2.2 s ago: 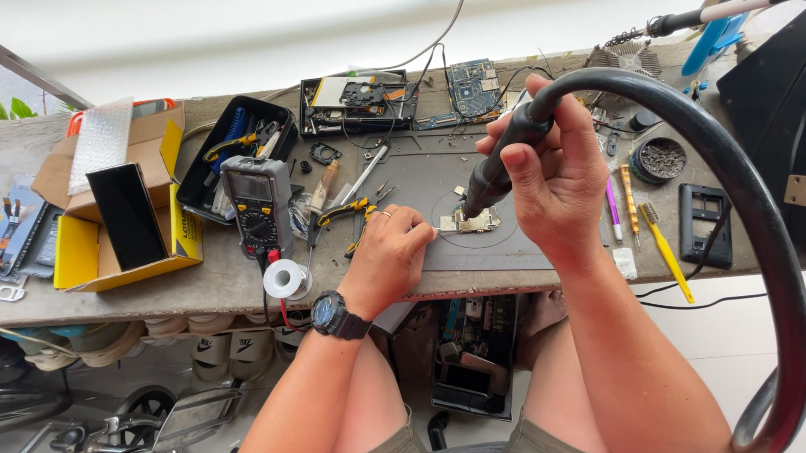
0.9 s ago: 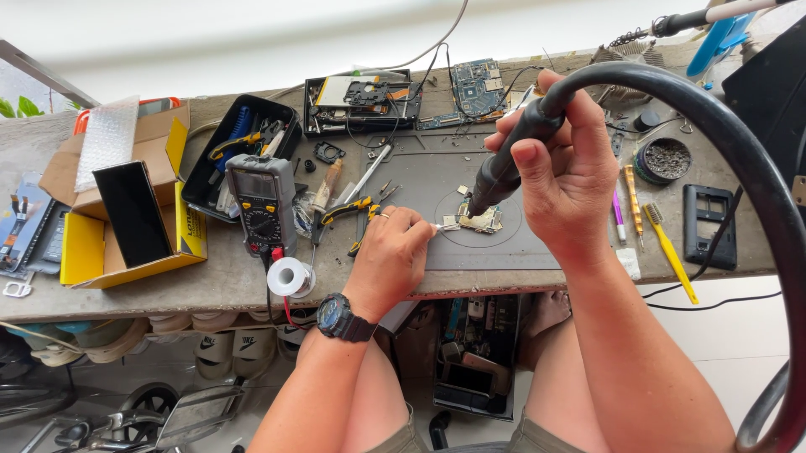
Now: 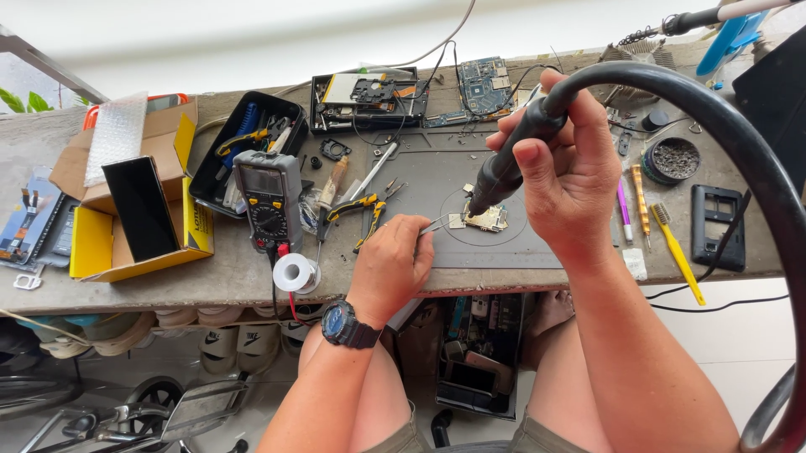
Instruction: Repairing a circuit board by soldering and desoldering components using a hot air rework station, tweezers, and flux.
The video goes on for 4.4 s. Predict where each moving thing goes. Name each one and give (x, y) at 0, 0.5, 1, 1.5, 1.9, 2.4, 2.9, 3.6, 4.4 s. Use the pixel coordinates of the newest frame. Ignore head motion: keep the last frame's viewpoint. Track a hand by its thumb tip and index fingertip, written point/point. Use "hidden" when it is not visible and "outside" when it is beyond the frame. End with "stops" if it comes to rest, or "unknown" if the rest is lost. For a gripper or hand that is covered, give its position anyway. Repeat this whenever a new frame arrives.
metal tweezers: (431, 226) (435, 227) (443, 225) (444, 224) (445, 229) (448, 235) (449, 235) (446, 222) (450, 221)
left hand: (427, 234)/(425, 226) (429, 235)/(428, 227) (432, 227)/(441, 222) (429, 225)/(436, 217) (431, 234)/(434, 227) (443, 242)/(441, 235) (442, 243)/(440, 236) (425, 220)/(434, 216) (435, 221)/(441, 216)
right hand: (525, 144)/(547, 84) (530, 143)/(553, 81) (538, 141)/(562, 81) (543, 142)/(566, 79) (538, 143)/(562, 82) (531, 145)/(553, 84) (529, 144)/(554, 83) stops

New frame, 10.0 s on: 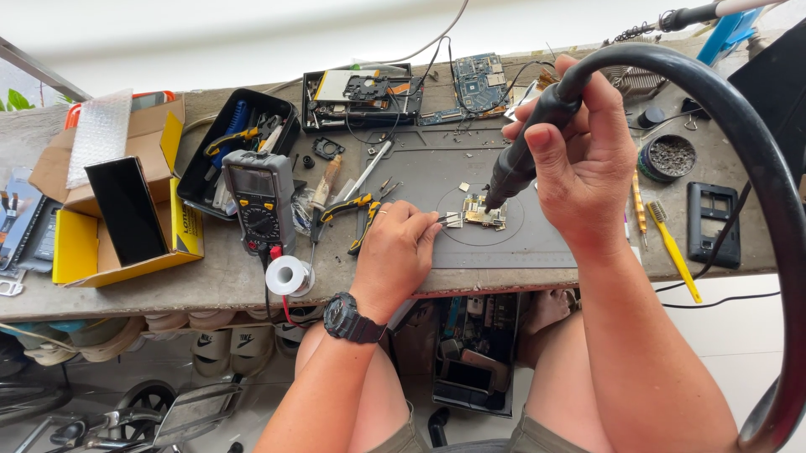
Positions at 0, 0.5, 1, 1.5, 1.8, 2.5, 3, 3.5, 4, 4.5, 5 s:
black hot air gun handpiece: (529, 143) (524, 150) (518, 155) (525, 153) (520, 154) (531, 144) (519, 144) (517, 148) (526, 142) (553, 134) (543, 134)
right hand: (534, 129)/(563, 68) (528, 141)/(553, 78) (518, 148)/(541, 85) (526, 142)/(549, 83) (523, 143)/(544, 85) (532, 134)/(560, 72) (522, 136)/(548, 74) (518, 140)/(541, 76) (523, 142)/(547, 76) (538, 122)/(577, 56) (527, 123)/(561, 63)

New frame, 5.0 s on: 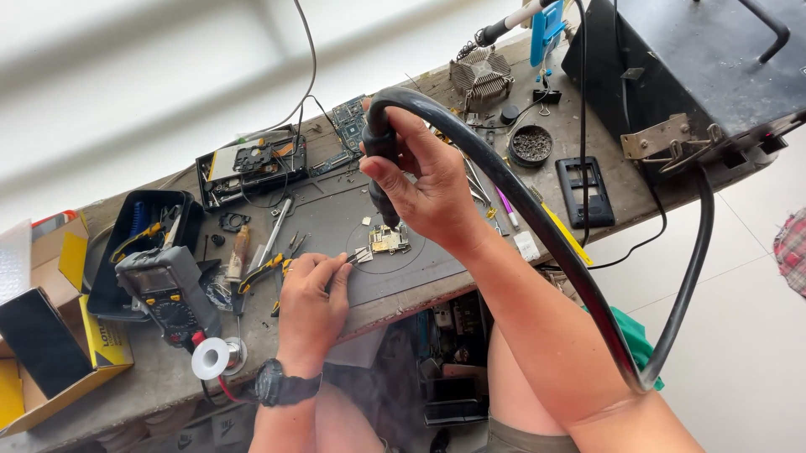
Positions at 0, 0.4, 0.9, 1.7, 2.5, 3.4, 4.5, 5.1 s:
black hot air gun handpiece: (382, 169) (377, 173) (391, 162) (372, 179) (366, 184) (367, 182) (375, 177) (371, 175)
right hand: (364, 164)/(373, 109) (363, 166)/(370, 110) (372, 156)/(383, 97) (354, 183)/(359, 125) (348, 192)/(353, 134) (348, 188)/(353, 131) (358, 181)/(366, 124) (355, 175)/(361, 115)

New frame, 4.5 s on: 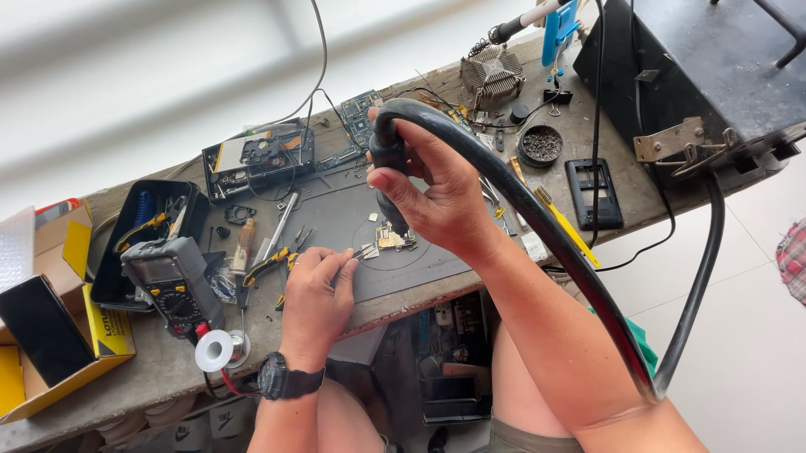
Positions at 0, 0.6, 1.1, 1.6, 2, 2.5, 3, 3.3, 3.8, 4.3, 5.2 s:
black hot air gun handpiece: (388, 172) (385, 169) (384, 172) (384, 172) (379, 173) (380, 171) (391, 166) (387, 170) (395, 166) (403, 162) (391, 174)
right hand: (371, 176)/(381, 118) (368, 170)/(377, 109) (367, 171)/(378, 107) (367, 171)/(377, 106) (364, 173)/(373, 110) (364, 171)/(372, 111) (376, 161)/(388, 99) (371, 165)/(381, 101) (382, 161)/(392, 99) (389, 158)/(402, 103) (380, 174)/(391, 114)

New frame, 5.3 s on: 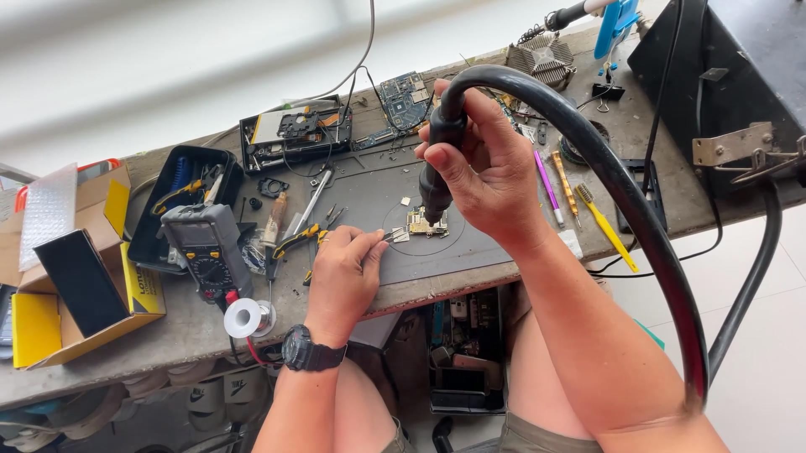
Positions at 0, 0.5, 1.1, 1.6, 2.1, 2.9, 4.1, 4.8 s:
black hot air gun handpiece: (441, 156) (439, 157) (442, 156) (440, 157) (452, 149) (448, 152) (452, 142) (440, 157)
right hand: (431, 154)/(445, 92) (429, 154)/(443, 90) (431, 153)/(443, 91) (429, 153)/(441, 93) (440, 144)/(455, 86) (437, 148)/(455, 89) (444, 141)/(458, 76) (430, 152)/(446, 91)

